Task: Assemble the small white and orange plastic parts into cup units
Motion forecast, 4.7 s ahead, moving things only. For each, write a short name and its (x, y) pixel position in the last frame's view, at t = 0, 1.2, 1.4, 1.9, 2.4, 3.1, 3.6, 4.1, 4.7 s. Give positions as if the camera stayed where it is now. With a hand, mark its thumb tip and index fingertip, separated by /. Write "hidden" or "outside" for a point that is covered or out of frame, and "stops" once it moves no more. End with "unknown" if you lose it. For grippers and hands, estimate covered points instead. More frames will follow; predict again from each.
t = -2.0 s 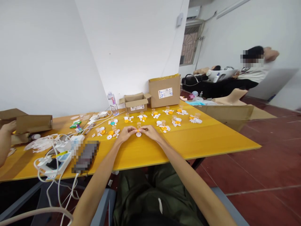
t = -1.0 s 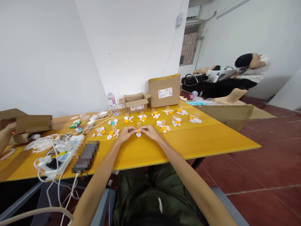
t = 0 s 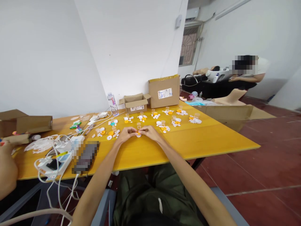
small white plastic piece: hidden hidden hidden (148, 132) (149, 132) (142, 130) (139, 131) stops
right hand: (137, 133)/(136, 133) (137, 135)/(136, 134) (137, 135)/(136, 134) (142, 128)/(141, 129) (148, 133)/(147, 132) (141, 130)/(138, 128) (139, 132)/(136, 132) stops

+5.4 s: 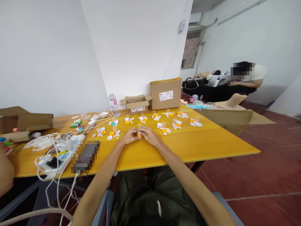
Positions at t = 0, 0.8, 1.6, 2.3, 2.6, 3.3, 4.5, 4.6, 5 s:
right hand: (138, 132)/(135, 135) (138, 132)/(136, 135) (138, 133)/(136, 135) (138, 133)/(137, 135) (138, 133)/(135, 134) (137, 132)/(137, 133) (137, 131)/(134, 128) (137, 132)/(134, 129) (137, 133)/(135, 131)

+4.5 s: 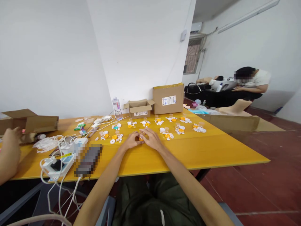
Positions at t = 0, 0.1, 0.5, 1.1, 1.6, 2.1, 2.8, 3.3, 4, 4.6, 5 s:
left hand: (144, 142)/(142, 140) (143, 142)/(142, 140) (142, 141)/(142, 139) (143, 139)/(139, 135) (142, 138)/(140, 134) (141, 137)/(141, 133) (141, 135)/(142, 135) stops

